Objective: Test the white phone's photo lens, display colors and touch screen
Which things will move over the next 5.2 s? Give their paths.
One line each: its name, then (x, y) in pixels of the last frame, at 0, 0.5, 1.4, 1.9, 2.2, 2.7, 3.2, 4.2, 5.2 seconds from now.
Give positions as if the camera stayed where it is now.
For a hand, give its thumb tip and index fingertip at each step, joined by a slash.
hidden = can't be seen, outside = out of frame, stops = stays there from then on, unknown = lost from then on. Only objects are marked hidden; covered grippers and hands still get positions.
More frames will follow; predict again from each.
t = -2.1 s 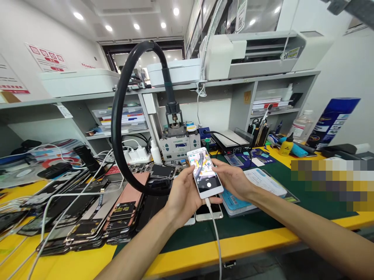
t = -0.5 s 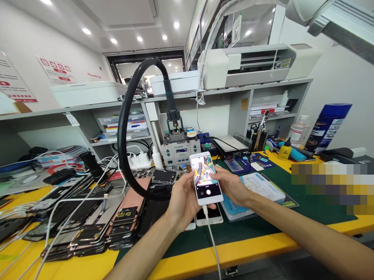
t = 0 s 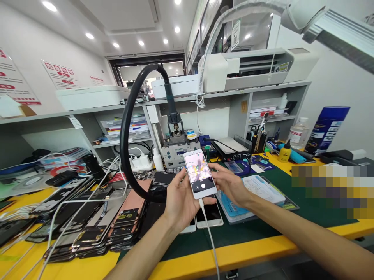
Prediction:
white smartphone: (200, 173) (170, 148) hidden hidden hidden hidden hidden hidden (226, 94)
left hand: (188, 169)/(203, 165) (175, 154)/(181, 156) unknown
right hand: (212, 172)/(203, 166) (219, 163)/(210, 162) (212, 173)/(203, 176) (210, 172)/(200, 173) (210, 171)/(200, 175) (210, 171)/(200, 175) (210, 171)/(200, 177) stops

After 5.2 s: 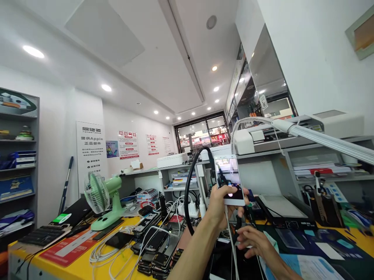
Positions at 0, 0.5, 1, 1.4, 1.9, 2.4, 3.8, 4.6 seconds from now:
white smartphone: (229, 180) (239, 217) (237, 226) (239, 229) (239, 229) (238, 229) (238, 230) (228, 221)
left hand: (235, 188)/(242, 193) (236, 219)/(249, 216) (227, 217)/(243, 220) (226, 218)/(244, 222) (225, 218)/(244, 222) (225, 219)/(244, 222) (225, 219)/(244, 221) (215, 213)/(232, 215)
right hand: (243, 228)/(238, 233) (253, 219)/(248, 225) (247, 224)/(242, 224) (245, 233)/(240, 225) (243, 241)/(238, 224) (241, 242)/(237, 223) (241, 241)/(237, 224) (248, 229)/(243, 218)

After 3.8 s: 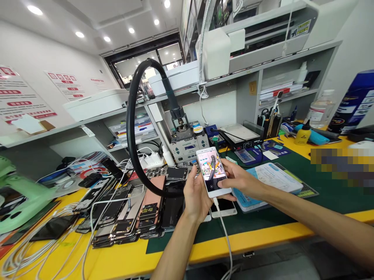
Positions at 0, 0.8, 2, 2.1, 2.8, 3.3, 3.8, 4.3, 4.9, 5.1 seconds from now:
white smartphone: (213, 172) (201, 167) (196, 170) (202, 171) (207, 171) stops
left hand: (197, 166)/(218, 161) (184, 164)/(205, 158) (188, 164)/(200, 159) (191, 164)/(204, 160) (195, 165)/(211, 161) stops
right hand: (218, 184)/(210, 165) (225, 168)/(216, 157) (223, 166)/(216, 160) (222, 170)/(215, 161) (215, 182)/(208, 170) (215, 182)/(209, 171) (215, 182)/(208, 171) (218, 184)/(209, 170) stops

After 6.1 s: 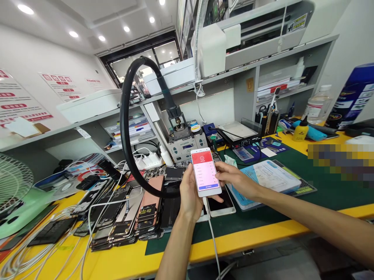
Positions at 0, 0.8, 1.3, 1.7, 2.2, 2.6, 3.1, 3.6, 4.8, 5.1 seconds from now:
white smartphone: (206, 172) (210, 174) (214, 171) (216, 164) (213, 169) (211, 171) stops
left hand: (194, 166)/(207, 159) (197, 165)/(215, 162) (200, 163)/(219, 163) (201, 154)/(221, 157) (199, 158)/(218, 160) (199, 161)/(218, 164) (201, 163)/(219, 163) (215, 171)/(217, 166) (205, 164)/(218, 162) (211, 168)/(218, 165)
right hand: (215, 175)/(208, 170) (214, 171)/(208, 168) (219, 166)/(210, 166) (221, 168)/(212, 159) (218, 167)/(211, 163) (216, 168)/(211, 166) (215, 168)/(211, 166) (215, 169)/(211, 166) (211, 172)/(210, 166) (213, 171)/(211, 167)

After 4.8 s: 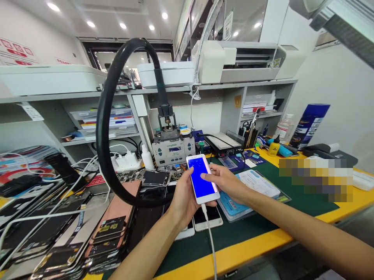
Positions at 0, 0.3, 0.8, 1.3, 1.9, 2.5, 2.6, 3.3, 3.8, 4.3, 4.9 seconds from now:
left hand: (194, 168)/(207, 167) (201, 172)/(207, 170) (194, 170)/(206, 169) (192, 168)/(208, 170) (204, 174)/(206, 172) (192, 167)/(208, 169) (192, 167)/(208, 169) stops
right hand: (200, 177)/(198, 171) (203, 176)/(199, 172) (206, 176)/(201, 173) (205, 175)/(203, 174) (204, 175)/(200, 173) (205, 176)/(202, 174) (206, 175)/(202, 173) (204, 173)/(199, 172) (203, 173)/(198, 171) (205, 171)/(200, 172) (206, 171)/(201, 172)

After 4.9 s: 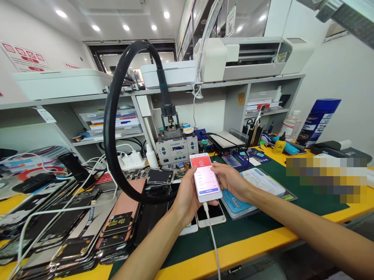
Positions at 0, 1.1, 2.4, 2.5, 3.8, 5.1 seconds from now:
right hand: (210, 169)/(205, 170) (209, 181)/(200, 170) (209, 173)/(200, 169) (208, 174)/(200, 169) (207, 172)/(200, 169) (207, 170)/(201, 170)

